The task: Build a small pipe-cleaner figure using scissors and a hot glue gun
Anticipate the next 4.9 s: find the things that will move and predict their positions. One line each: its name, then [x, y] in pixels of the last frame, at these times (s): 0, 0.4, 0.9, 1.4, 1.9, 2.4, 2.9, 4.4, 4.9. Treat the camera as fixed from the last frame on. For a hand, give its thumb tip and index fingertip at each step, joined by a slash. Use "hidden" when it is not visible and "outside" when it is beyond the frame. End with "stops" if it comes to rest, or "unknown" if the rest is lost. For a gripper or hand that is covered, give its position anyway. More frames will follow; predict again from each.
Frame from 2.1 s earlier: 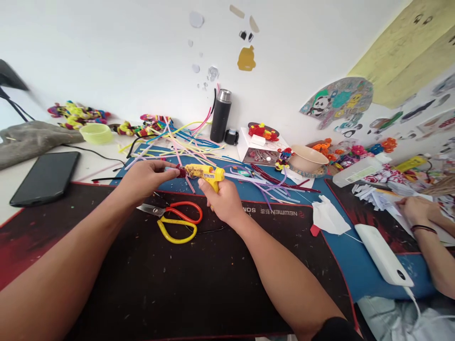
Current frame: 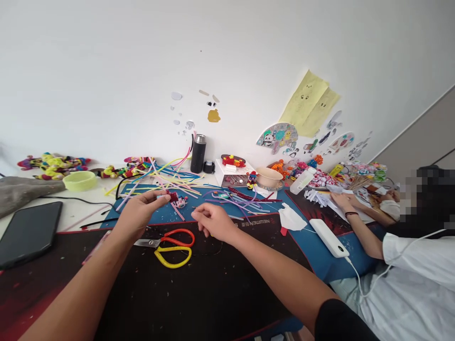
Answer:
dark red and teal pipe-cleaner figure: [172, 197] [177, 200] [184, 204] [185, 203] [185, 204] [185, 204] [186, 204] [189, 204] [190, 206]
left hand: [175, 194]/[170, 195] [181, 198]/[175, 197] [187, 201]/[181, 201] [192, 204]/[184, 201] [187, 207]/[185, 202] [187, 207]/[187, 202] [187, 205]/[187, 204] [180, 213]/[190, 207] [179, 215]/[192, 214]
right hand: [192, 214]/[195, 218] [178, 206]/[180, 199] [180, 208]/[183, 203] [184, 205]/[185, 203] [184, 206]/[185, 204] [185, 205]/[184, 204] [185, 204]/[185, 205] [190, 198]/[189, 209] [189, 201]/[192, 211]

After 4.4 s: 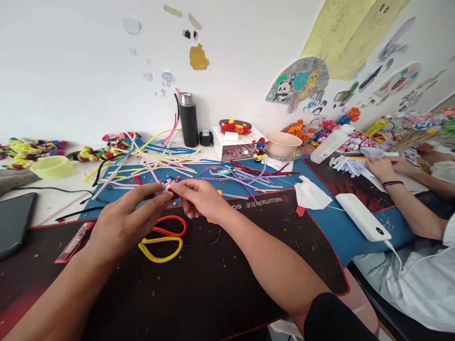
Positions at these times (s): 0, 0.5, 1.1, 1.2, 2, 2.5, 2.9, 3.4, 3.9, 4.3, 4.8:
left hand: [161, 201]/[172, 194] [158, 204]/[175, 202] [169, 199]/[170, 181] [168, 199]/[176, 187] [165, 198]/[170, 194] [165, 193]/[167, 192] [163, 191]/[162, 188] [162, 189]/[158, 187] [163, 193]/[162, 190] [166, 195]/[166, 191] [166, 195]/[166, 192]
right hand: [166, 183]/[172, 195] [166, 186]/[176, 198] [167, 184]/[179, 197] [167, 184]/[179, 197] [168, 180]/[180, 198] [168, 182]/[172, 196] [167, 186]/[162, 194] [167, 184]/[165, 190] stops

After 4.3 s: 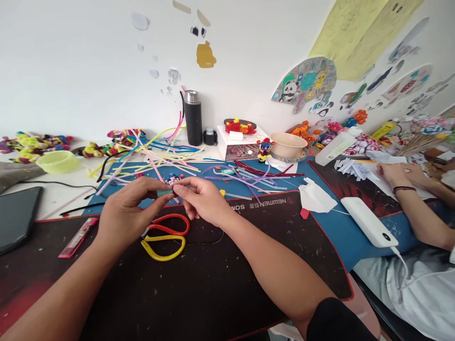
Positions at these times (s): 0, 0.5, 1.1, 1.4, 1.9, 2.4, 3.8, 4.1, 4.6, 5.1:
dark red and teal pipe-cleaner figure: [170, 191] [170, 191] [170, 189] [171, 185] [169, 186] [169, 186] [166, 183] [169, 186] [146, 175] [155, 179]
left hand: [170, 193]/[171, 189] [170, 193]/[171, 190] [171, 193]/[163, 186] [167, 190]/[162, 187] [171, 191]/[168, 183] [173, 191]/[166, 183] [161, 184]/[158, 178] [169, 188]/[163, 182] [144, 175]/[140, 171] [147, 175]/[145, 174]
right hand: [171, 186]/[172, 189] [171, 186]/[171, 187] [172, 186]/[170, 185] [174, 179]/[173, 184] [175, 184]/[174, 184] [173, 180]/[173, 182] [178, 176]/[178, 181] [175, 180]/[177, 185] [176, 180]/[179, 184] [174, 180]/[184, 190]

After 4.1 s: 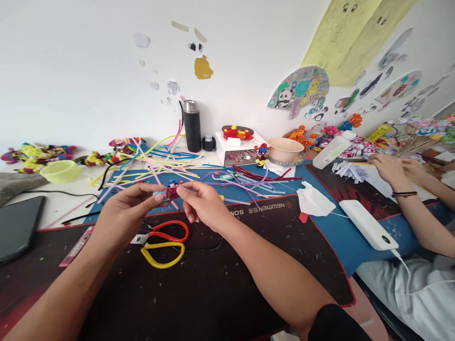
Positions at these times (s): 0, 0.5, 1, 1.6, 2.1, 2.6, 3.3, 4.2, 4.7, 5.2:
dark red and teal pipe-cleaner figure: [168, 193] [147, 183] [155, 186] [160, 190] [167, 195] [166, 197] [169, 200] stops
left hand: [168, 195]/[163, 189] [145, 184]/[141, 179] [147, 183]/[145, 182] [154, 187]/[152, 185] [168, 197]/[166, 189] [171, 199]/[168, 191] [178, 206]/[173, 193] [175, 200]/[171, 196] unknown
right hand: [175, 187]/[176, 192] [175, 187]/[179, 191] [173, 188]/[183, 197] [180, 181]/[187, 200] [172, 189]/[175, 193] [170, 192]/[174, 199] [174, 186]/[188, 205] [167, 191]/[173, 197] stops

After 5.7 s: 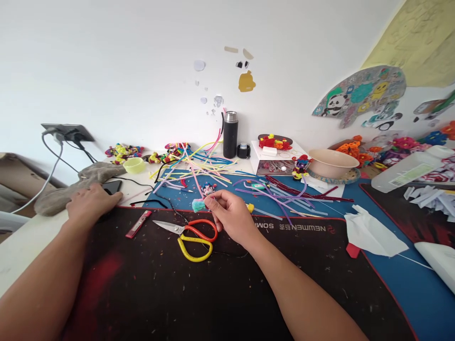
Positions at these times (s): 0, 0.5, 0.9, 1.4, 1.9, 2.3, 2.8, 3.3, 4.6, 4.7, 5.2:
right hand: [203, 197]/[206, 203] [199, 199]/[205, 206] [212, 192]/[214, 198] [208, 194]/[210, 196] stops

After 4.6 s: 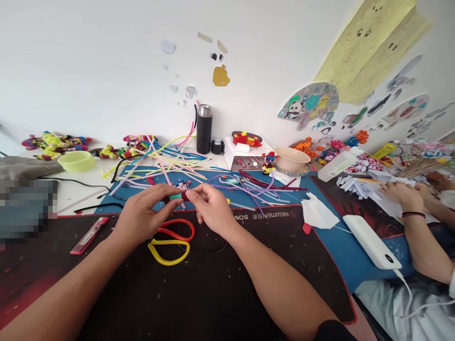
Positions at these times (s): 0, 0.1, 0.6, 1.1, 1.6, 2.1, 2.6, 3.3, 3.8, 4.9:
dark red and teal pipe-cleaner figure: [179, 196] [179, 196] [179, 195] [175, 190] [168, 185] [173, 190] [181, 198] [179, 200] [180, 200] [182, 192]
left hand: [183, 199]/[184, 194] [182, 199]/[184, 194] [182, 199]/[183, 193] [175, 193]/[176, 188] [168, 186]/[168, 183] [171, 192]/[173, 188] [176, 202]/[181, 196] [176, 202]/[182, 198] [176, 202]/[181, 199] [180, 199]/[176, 190]
right hand: [184, 189]/[189, 198] [185, 189]/[189, 198] [184, 191]/[189, 198] [186, 189]/[187, 192] [204, 174]/[201, 182] [199, 190]/[197, 196] [186, 190]/[188, 199] [182, 191]/[188, 202] [182, 191]/[188, 202] [222, 184]/[223, 191]

